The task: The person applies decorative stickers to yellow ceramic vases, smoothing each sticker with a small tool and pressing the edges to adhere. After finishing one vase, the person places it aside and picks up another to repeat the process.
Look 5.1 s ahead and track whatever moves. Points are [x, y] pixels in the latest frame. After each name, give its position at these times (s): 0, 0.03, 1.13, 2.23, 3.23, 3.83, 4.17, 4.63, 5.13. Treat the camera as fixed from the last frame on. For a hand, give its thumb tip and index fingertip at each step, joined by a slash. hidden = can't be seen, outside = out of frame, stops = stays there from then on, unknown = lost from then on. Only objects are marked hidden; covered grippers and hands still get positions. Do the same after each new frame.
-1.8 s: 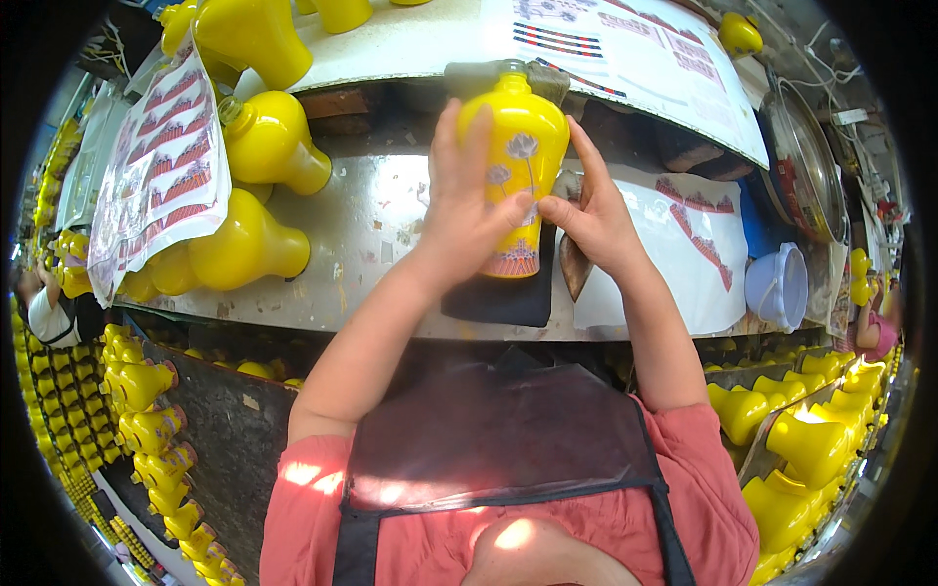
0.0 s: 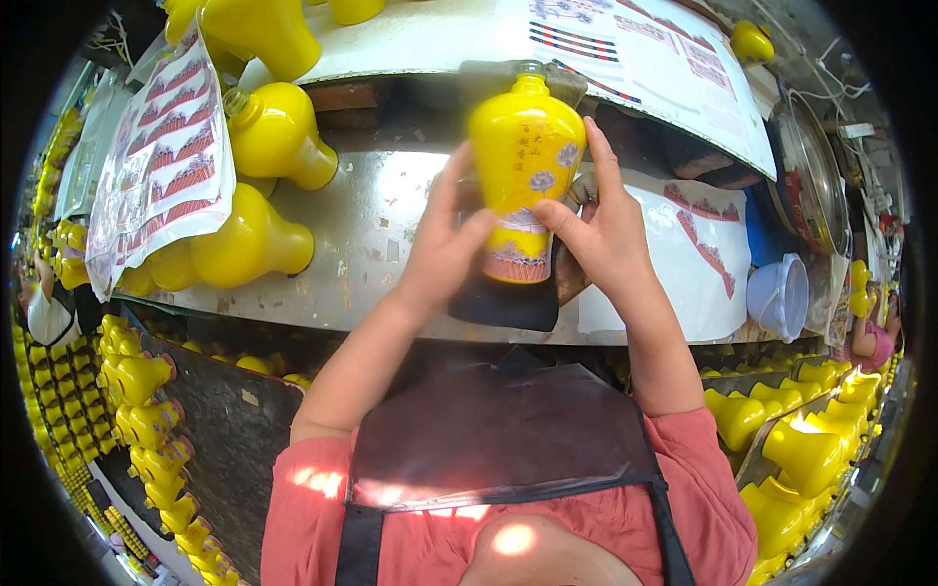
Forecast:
brown scraper card: [570, 272] [570, 273] [555, 254] [586, 220] [577, 255] stops
left hand: [489, 214]/[470, 148] [488, 214]/[469, 148] [509, 112]/[503, 94] [527, 158]/[493, 95] [512, 116]/[507, 96] [504, 102]/[508, 96] [519, 104]/[506, 98] [497, 105]/[502, 97] [499, 143]/[494, 97]
right hand: [544, 204]/[587, 122] [546, 202]/[587, 123] [523, 183]/[567, 106] [542, 158]/[525, 113] [537, 200]/[563, 99] [528, 205]/[565, 101] stops

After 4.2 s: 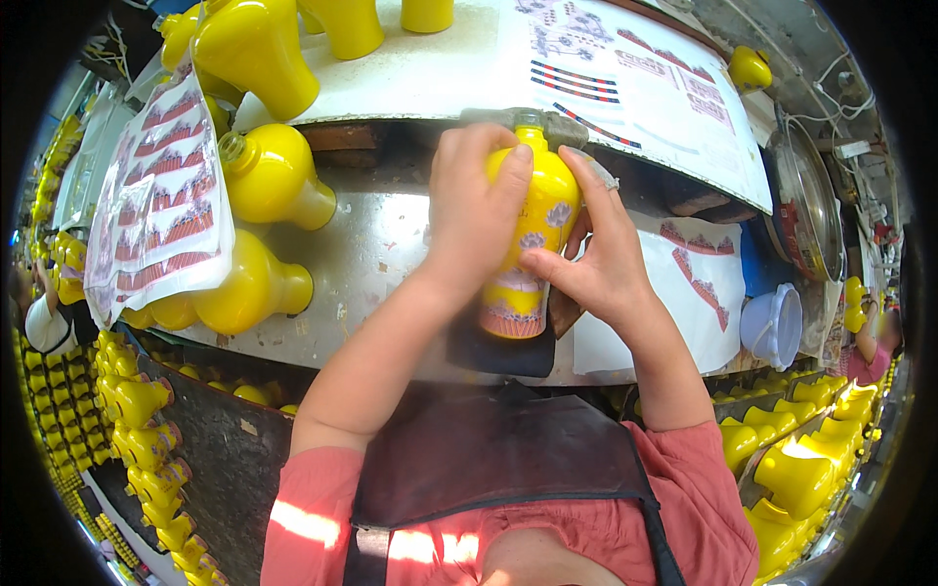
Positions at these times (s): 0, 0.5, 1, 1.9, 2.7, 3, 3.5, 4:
brown scraper card: [564, 308] [563, 308] [567, 306] [564, 304] [583, 263] [591, 204] [548, 141] [513, 297]
left hand: [519, 155]/[506, 145] [497, 155]/[502, 144] [498, 196]/[494, 145] [504, 199]/[485, 148] [535, 261]/[481, 163] [536, 260]/[481, 161] [510, 253]/[480, 162] [508, 201]/[495, 147]
right hand: [528, 257]/[564, 154] [526, 258]/[563, 152] [527, 255]/[565, 151] [522, 236]/[566, 151] [529, 185]/[569, 151] [571, 115]/[578, 147] [580, 167]/[563, 143] [548, 309]/[540, 305]

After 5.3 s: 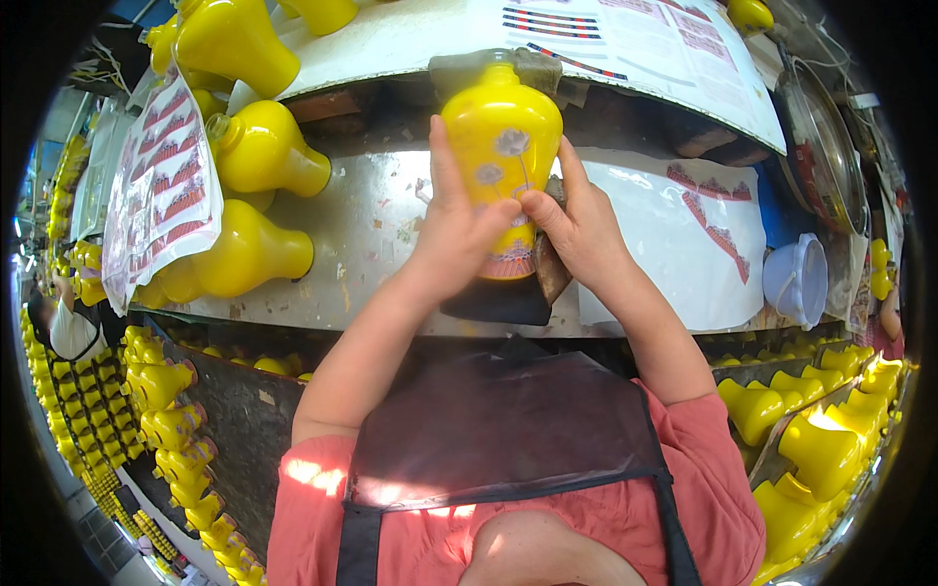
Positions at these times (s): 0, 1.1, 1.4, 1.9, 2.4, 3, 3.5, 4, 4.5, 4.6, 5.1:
brown scraper card: [551, 268] [555, 268] [575, 244] [520, 138] [534, 136] [515, 223] [515, 223] [480, 258] [511, 184] [541, 173] [534, 92]
left hand: [501, 200]/[425, 121] [515, 203]/[426, 128] [526, 214]/[430, 129] [526, 215]/[430, 126] [520, 237]/[441, 144] [520, 260]/[481, 165] [506, 264]/[459, 177] [502, 261]/[466, 182] [514, 227]/[449, 149] [502, 205]/[447, 138] [527, 156]/[464, 87]
right hand: [521, 194]/[552, 132] [525, 206]/[562, 128] [558, 171]/[569, 125] [537, 139]/[533, 101] [567, 155]/[559, 146] [541, 235]/[547, 235] [539, 261]/[524, 246] [509, 288]/[487, 268] [541, 197]/[517, 172] [551, 172]/[543, 145] [548, 88]/[544, 56]

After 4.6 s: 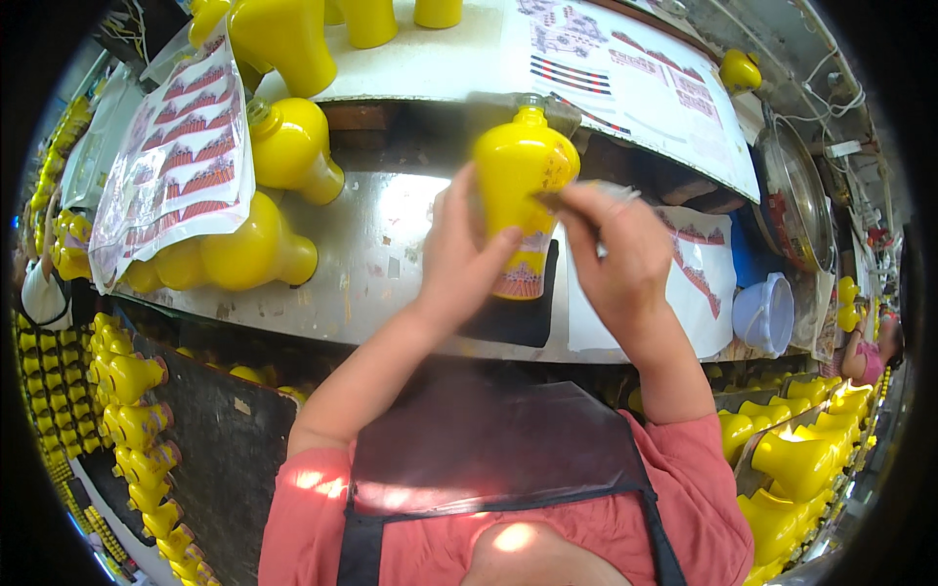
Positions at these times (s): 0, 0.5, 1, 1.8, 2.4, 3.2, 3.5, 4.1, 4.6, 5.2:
brown scraper card: [560, 207] [560, 137] [546, 121] [499, 279] [575, 242] [571, 123] [537, 111] [532, 117] [597, 193] [535, 244]
left hand: [511, 235]/[467, 167] [541, 192]/[496, 122] [504, 152]/[499, 125] [538, 155]/[524, 123] [502, 158]/[499, 116] [546, 227]/[488, 131] [548, 226]/[491, 129] [549, 223]/[484, 132] [506, 148]/[496, 127] [481, 141]/[494, 127]
right hand: [566, 208]/[567, 183] [572, 135]/[573, 107] [555, 118]/[552, 91] [528, 296]/[514, 291] [576, 236]/[589, 220] [571, 126]/[572, 103] [543, 100]/[540, 86] [544, 107]/[547, 96] [594, 197]/[609, 183] [543, 265]/[555, 261]

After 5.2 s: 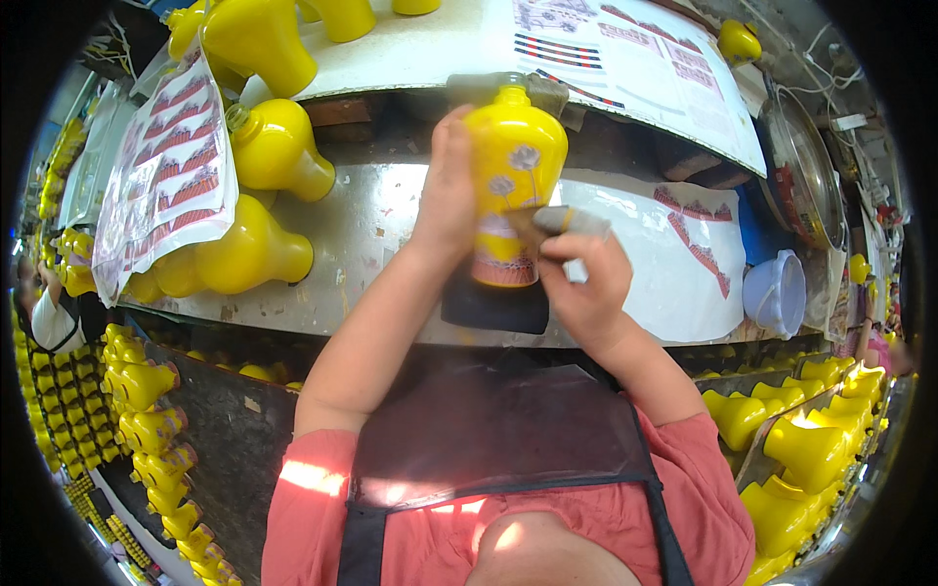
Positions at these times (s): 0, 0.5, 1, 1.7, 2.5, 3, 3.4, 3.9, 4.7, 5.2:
yellow vase with flower decals: [511, 185] [513, 184] [516, 191] [523, 211] [512, 187] stops
brown scraper card: [528, 229] [548, 212] [571, 257] [559, 306] [586, 172] [492, 262] [515, 231] [559, 185] [515, 224] [484, 265]
left hand: [465, 125]/[480, 109] [486, 138]/[477, 106] [489, 138]/[487, 114] [475, 170]/[497, 152] [522, 224]/[448, 142] [524, 280]/[475, 171] [517, 275]/[476, 184] [509, 276]/[481, 193] [512, 268]/[475, 192] [515, 268]/[479, 188]
right hand: [538, 249]/[549, 245] [560, 218]/[556, 196] [521, 202]/[556, 124] [513, 258]/[570, 136] [594, 159]/[588, 136] [527, 269]/[506, 257] [546, 231]/[529, 218] [572, 220]/[568, 197] [551, 239]/[531, 219] [534, 261]/[508, 250]

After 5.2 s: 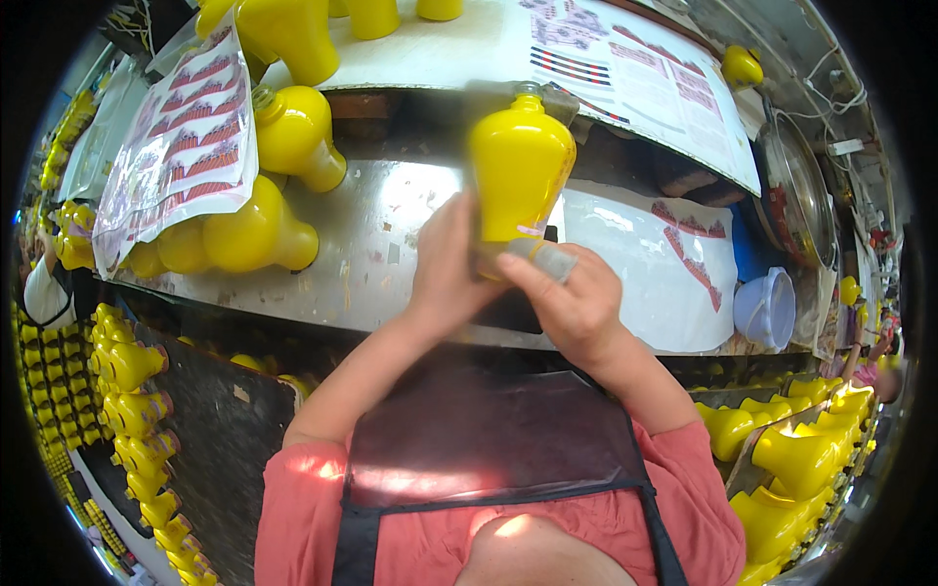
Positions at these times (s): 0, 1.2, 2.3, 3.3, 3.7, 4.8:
brown scraper card: [491, 261] [588, 271] [565, 209] [612, 176] [606, 196] [656, 202]
left hand: [518, 268]/[489, 188] [521, 266]/[476, 179] [500, 124]/[506, 118] [486, 126]/[497, 115] [487, 125]/[499, 116] [539, 100]/[557, 120]
right hand: [538, 260]/[515, 247] [586, 213]/[574, 199] [540, 141]/[558, 132] [609, 115]/[605, 105] [608, 136]/[589, 150] [604, 101]/[594, 121]

